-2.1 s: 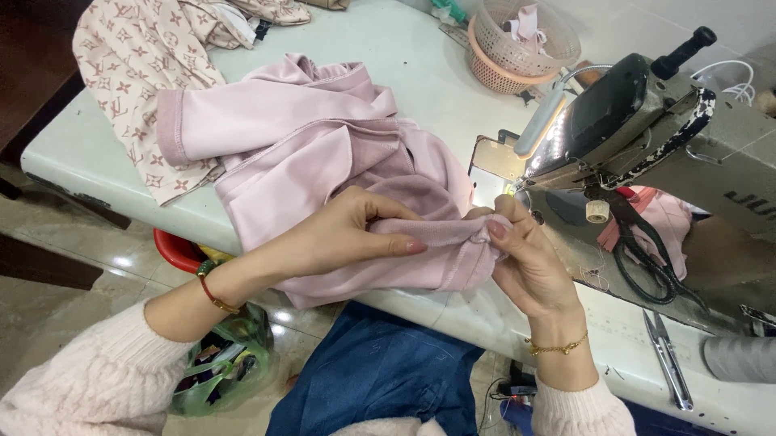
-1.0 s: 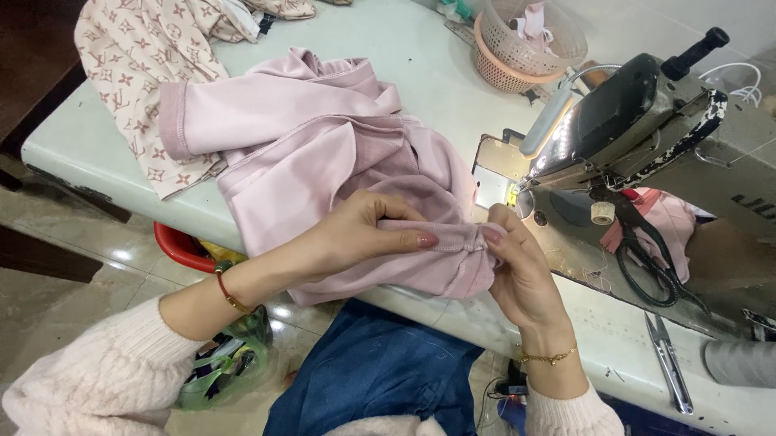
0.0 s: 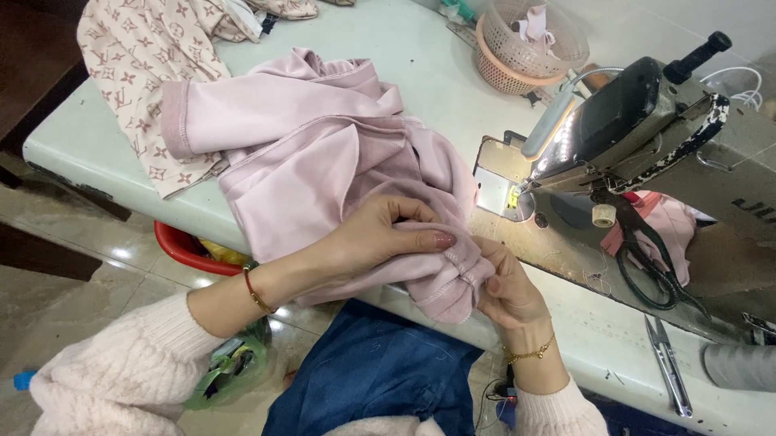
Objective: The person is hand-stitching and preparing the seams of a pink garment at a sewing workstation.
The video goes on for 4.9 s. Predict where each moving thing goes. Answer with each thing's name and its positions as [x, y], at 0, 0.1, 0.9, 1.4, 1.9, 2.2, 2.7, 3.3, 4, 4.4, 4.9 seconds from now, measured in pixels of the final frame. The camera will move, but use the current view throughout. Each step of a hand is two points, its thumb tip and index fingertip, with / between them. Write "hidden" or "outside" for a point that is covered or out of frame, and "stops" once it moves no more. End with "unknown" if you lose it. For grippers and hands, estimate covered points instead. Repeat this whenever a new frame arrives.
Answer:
left hand: [455, 244]/[452, 238] [457, 245]/[454, 241] [436, 232]/[449, 222] [419, 208]/[404, 240] [416, 236]/[426, 229] [431, 240]/[440, 233] [437, 245]/[442, 242] [435, 246]/[436, 243] [440, 250]/[437, 248] [462, 257]/[459, 251] [457, 247]/[452, 239]
right hand: [485, 282]/[454, 242] [483, 281]/[455, 244] [511, 241]/[491, 233] [510, 237]/[489, 219] [513, 237]/[492, 222] [508, 238]/[488, 226] [497, 240]/[482, 233] [494, 239]/[487, 228] [488, 240]/[477, 233] [472, 242]/[458, 229] [472, 249]/[470, 238]

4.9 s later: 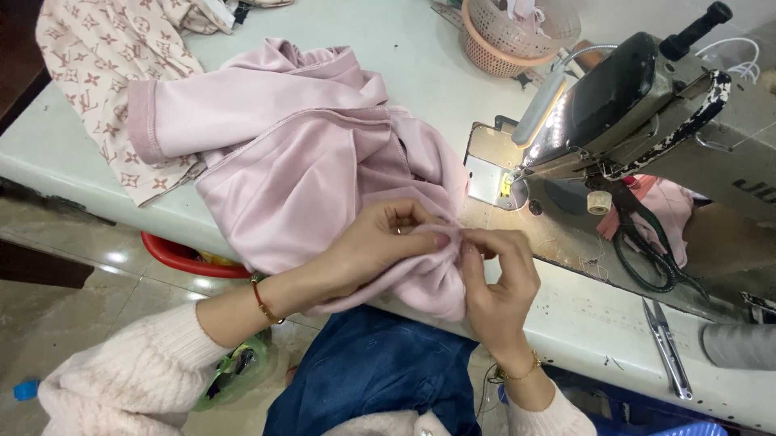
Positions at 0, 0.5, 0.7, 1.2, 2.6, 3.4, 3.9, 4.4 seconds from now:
pink garment: [321, 173] [326, 168] [326, 166] [333, 168] [340, 167] [347, 157] [374, 179] [403, 194]
left hand: [449, 243]/[444, 234] [448, 261]/[443, 252] [441, 268]/[438, 265] [444, 276]/[437, 278] [398, 250]/[383, 251] [411, 262]/[400, 262] [409, 267]/[400, 268] [386, 260]/[379, 261]
right hand: [465, 244]/[462, 233] [453, 263]/[451, 260] [445, 274]/[442, 272] [453, 284]/[451, 288] [464, 303]/[470, 280] outside outside [702, 401]/[737, 402]

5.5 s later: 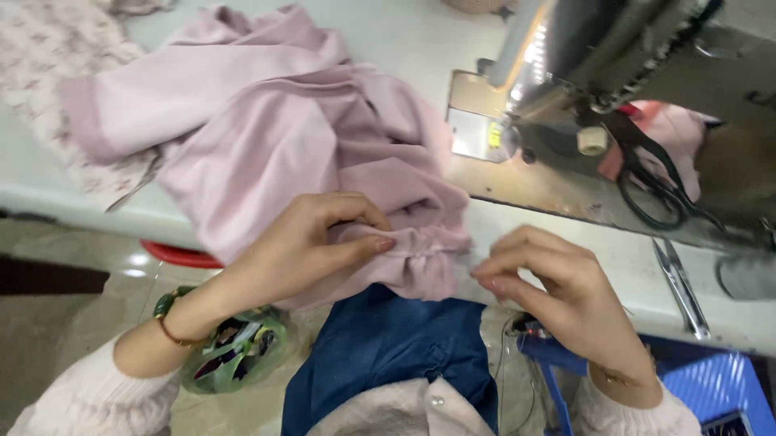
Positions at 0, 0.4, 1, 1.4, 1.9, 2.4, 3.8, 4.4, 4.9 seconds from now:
pink garment: [297, 145] [266, 148] [273, 152] [269, 148] [262, 153] [272, 153] [295, 133] [281, 168] [297, 170]
left hand: [388, 241]/[396, 240] [379, 239]/[381, 238] [353, 212]/[365, 213] [347, 200]/[358, 200] [360, 246]/[375, 228] [367, 226]/[382, 213] [353, 226]/[358, 197] [189, 172]/[174, 186] [206, 191]/[223, 163]
right hand: [493, 283]/[477, 275] [400, 267]/[405, 273] [418, 254]/[411, 255] [396, 268]/[394, 270] [441, 257]/[444, 262] [431, 220]/[444, 223] [552, 270]/[524, 250] [701, 173]/[661, 199] [502, 179]/[503, 191]

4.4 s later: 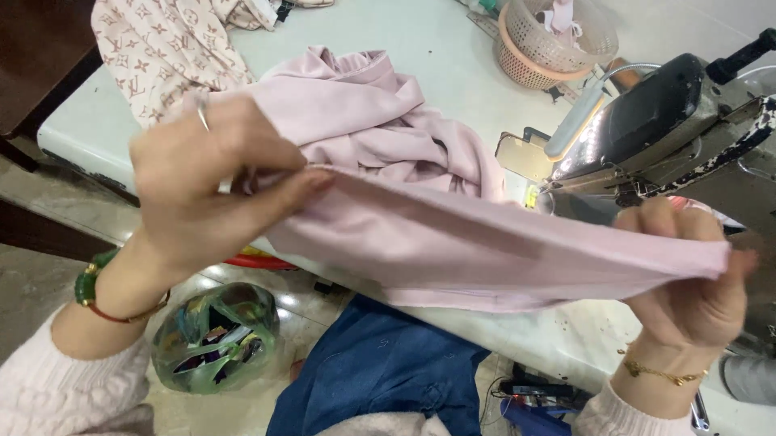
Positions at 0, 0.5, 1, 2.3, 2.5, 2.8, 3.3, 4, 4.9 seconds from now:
pink garment: [382, 176] [372, 182] [364, 177] stops
left hand: [317, 163]/[297, 171] [288, 183]/[310, 163] [442, 233]/[454, 223] [452, 248]/[453, 247] [437, 244]/[445, 222] [414, 232]/[421, 213] [390, 220]/[415, 225] [442, 241]/[457, 238] [441, 249]/[449, 242]
right hand: [738, 251]/[693, 271] [550, 227]/[545, 238] [532, 233]/[534, 243] [487, 229]/[497, 243] [495, 225]/[507, 236] [511, 214]/[523, 228] [504, 217]/[520, 230] [460, 225]/[474, 235] [466, 221]/[480, 238]

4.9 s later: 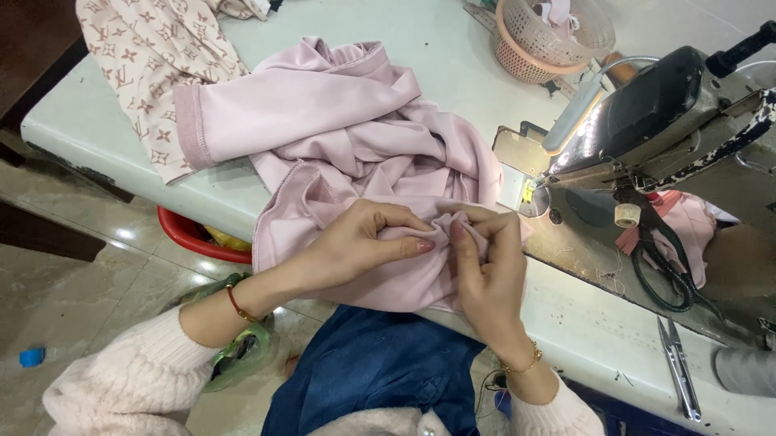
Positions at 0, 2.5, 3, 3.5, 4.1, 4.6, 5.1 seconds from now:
pink garment: [358, 172] [374, 168] [382, 170] [410, 179] [423, 167] [399, 163] [387, 165]
left hand: [435, 251]/[443, 243] [401, 240]/[404, 238] [409, 236]/[417, 239] [423, 164]/[419, 177] [481, 144]/[476, 150] [441, 202]/[402, 223] [439, 230]/[442, 250]
right hand: [459, 221]/[474, 238] outside [584, 329]/[575, 308] [700, 371]/[645, 359] [749, 407]/[705, 398] [628, 310]/[635, 293] [470, 239]/[470, 233]

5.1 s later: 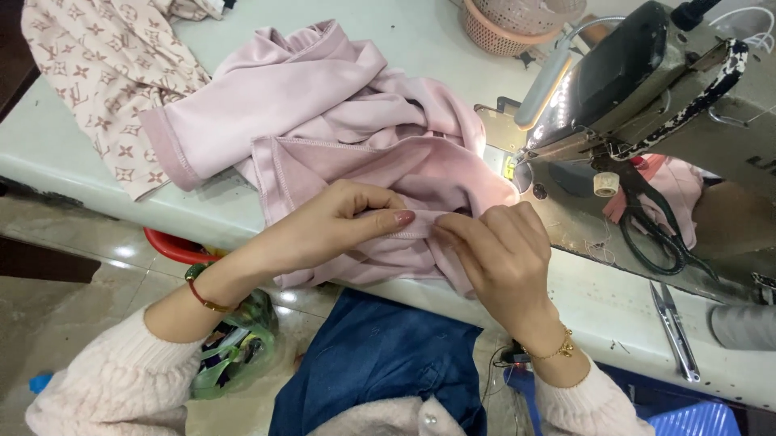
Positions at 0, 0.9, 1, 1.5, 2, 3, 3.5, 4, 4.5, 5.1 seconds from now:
pink garment: [346, 157] [348, 152] [351, 152] [372, 153] [355, 163] stops
left hand: [406, 219]/[412, 239] [391, 190]/[399, 208] [390, 188]/[398, 207] [403, 228]/[407, 241] [395, 228]/[378, 236] [393, 204]/[399, 216] [398, 211]/[404, 222] [420, 242]/[426, 235] [441, 251]/[452, 242] [407, 251]/[417, 241]
right hand: [439, 225]/[439, 218] [651, 404]/[647, 390] [619, 361]/[610, 343] [515, 282]/[512, 277] [593, 252]/[584, 248] [447, 247]/[452, 246] [466, 239]/[483, 240] [454, 240]/[471, 242] [442, 254]/[451, 240] [482, 264]/[475, 258]

